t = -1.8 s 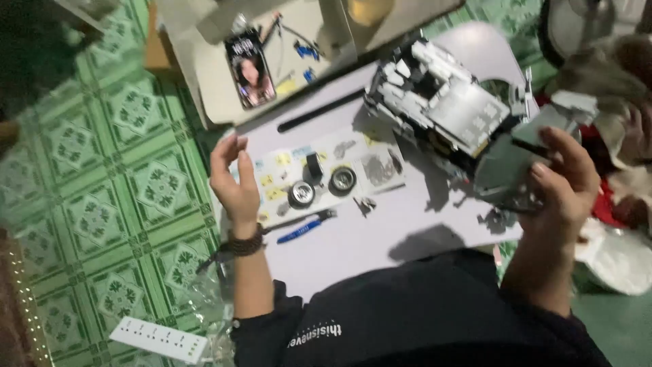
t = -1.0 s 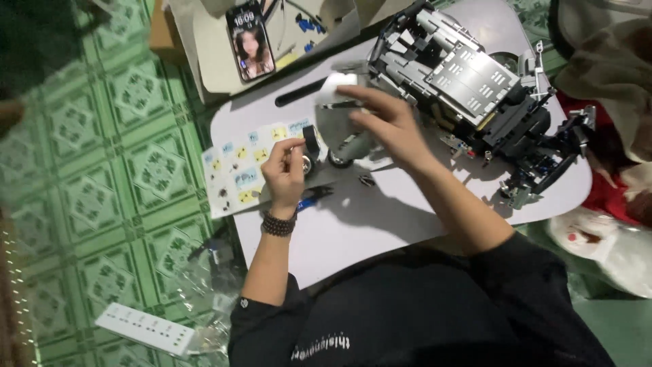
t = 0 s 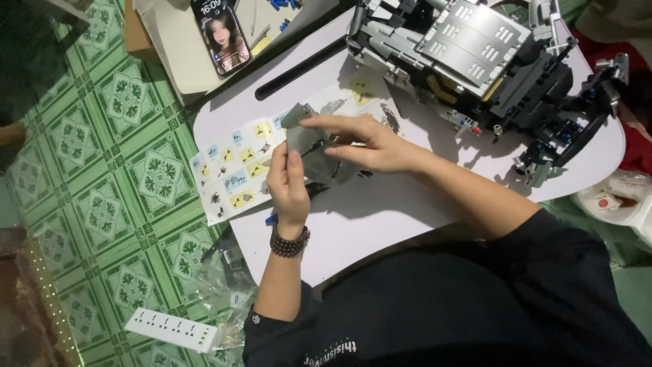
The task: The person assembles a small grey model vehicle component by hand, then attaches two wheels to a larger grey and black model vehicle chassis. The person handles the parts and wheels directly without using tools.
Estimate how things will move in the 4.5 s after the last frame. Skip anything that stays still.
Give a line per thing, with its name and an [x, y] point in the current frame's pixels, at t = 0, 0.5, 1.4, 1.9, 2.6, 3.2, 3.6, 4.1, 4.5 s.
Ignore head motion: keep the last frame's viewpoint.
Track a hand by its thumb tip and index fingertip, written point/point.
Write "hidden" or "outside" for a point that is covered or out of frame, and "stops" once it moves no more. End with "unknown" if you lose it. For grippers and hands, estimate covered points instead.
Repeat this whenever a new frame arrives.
grey model car hood panel assembly: [318, 149] [318, 144] [331, 143] [328, 146] [312, 145] [309, 141] [319, 143] [332, 153] [330, 155]
left hand: [291, 156]/[302, 140] [292, 156]/[304, 139] [300, 154]/[308, 143] [297, 153]/[302, 139] [280, 155]/[287, 146] [275, 153]/[283, 145] [291, 154]/[294, 148] [311, 162]/[292, 135] [289, 161]/[288, 148]
right hand: [328, 149]/[302, 122] [327, 142]/[303, 106] [341, 146]/[314, 125] [342, 144]/[315, 121] [342, 149]/[320, 105] [336, 130]/[327, 115] [335, 131]/[332, 115] [334, 134]/[333, 113] [328, 134]/[333, 95]

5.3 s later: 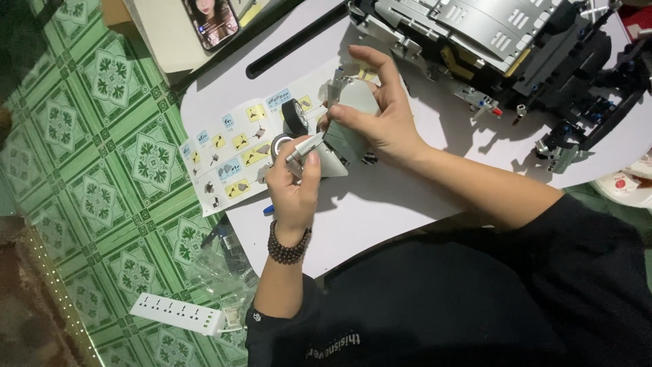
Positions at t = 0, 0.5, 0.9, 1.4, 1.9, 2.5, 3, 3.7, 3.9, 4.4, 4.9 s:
grey model car hood panel assembly: [338, 138] [344, 137] [344, 136] [315, 126] [316, 123] [316, 120] [318, 118] stops
left hand: [313, 154]/[315, 141] [330, 155]/[325, 142] [330, 152]/[323, 150] [304, 147]/[299, 147] [307, 147]/[298, 139] [312, 151]/[296, 141] [315, 153]/[303, 146] stops
right hand: [330, 112]/[349, 52] [336, 112]/[351, 64] [341, 106]/[340, 61] [322, 142]/[321, 76] [326, 135]/[319, 82] [325, 134]/[316, 80] [329, 128]/[320, 69] stops

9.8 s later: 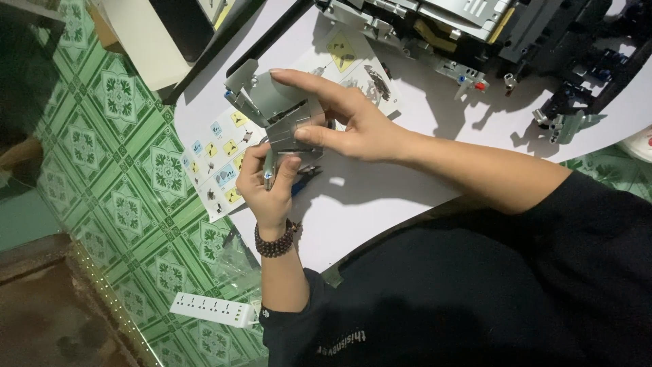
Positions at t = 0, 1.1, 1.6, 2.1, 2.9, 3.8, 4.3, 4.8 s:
grey model car hood panel assembly: [287, 122] [288, 123] [288, 126] [287, 127] [287, 133] [294, 134] [291, 127] [290, 127]
right hand: [297, 132]/[279, 75] [299, 134]/[278, 79] [299, 136]/[280, 85] [300, 137]/[281, 86] [300, 142]/[282, 94] [299, 144]/[278, 105] [293, 136]/[274, 86] [299, 141]/[284, 88]

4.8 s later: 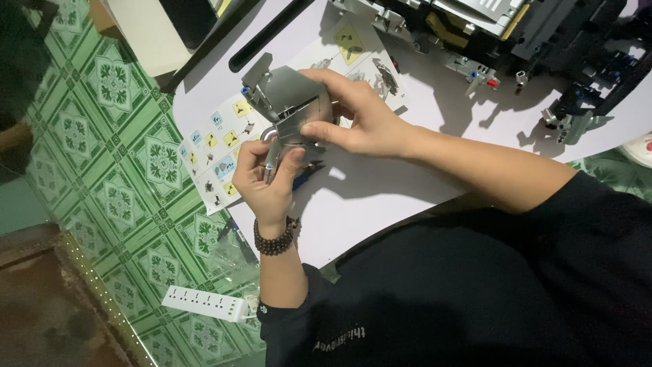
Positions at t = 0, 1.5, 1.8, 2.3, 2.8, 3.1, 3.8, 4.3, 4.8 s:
left hand: [297, 149]/[280, 152] [283, 146]/[274, 155] [283, 145]/[277, 151] [279, 145]/[272, 155] [275, 143]/[269, 150] [278, 145]/[269, 148] stops
right hand: [305, 131]/[292, 76] [303, 134]/[292, 92] [302, 130]/[288, 86] [305, 128]/[291, 80] [301, 126]/[279, 76] stops

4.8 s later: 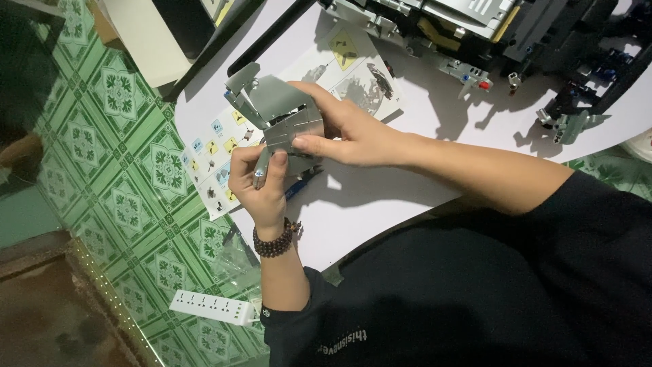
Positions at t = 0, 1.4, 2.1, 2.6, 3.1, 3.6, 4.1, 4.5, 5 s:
grey model car hood panel assembly: [286, 120] [278, 175] [282, 141] [281, 126] [281, 122] [282, 132] [279, 135] [291, 132] [294, 136]
left hand: [278, 150]/[268, 149] [273, 179]/[283, 164] [276, 165]/[288, 160] [270, 147]/[290, 143] [272, 147]/[296, 127] [271, 152]/[290, 158] [268, 160]/[287, 167] [275, 162]/[291, 160] [267, 153]/[307, 141]
right hand: [297, 139]/[278, 86] [311, 202]/[280, 162] [305, 183]/[283, 115] [302, 152]/[280, 93] [297, 146]/[280, 89] [297, 167]/[280, 98] [299, 158]/[287, 101] [305, 149]/[295, 88] [304, 131]/[302, 104]

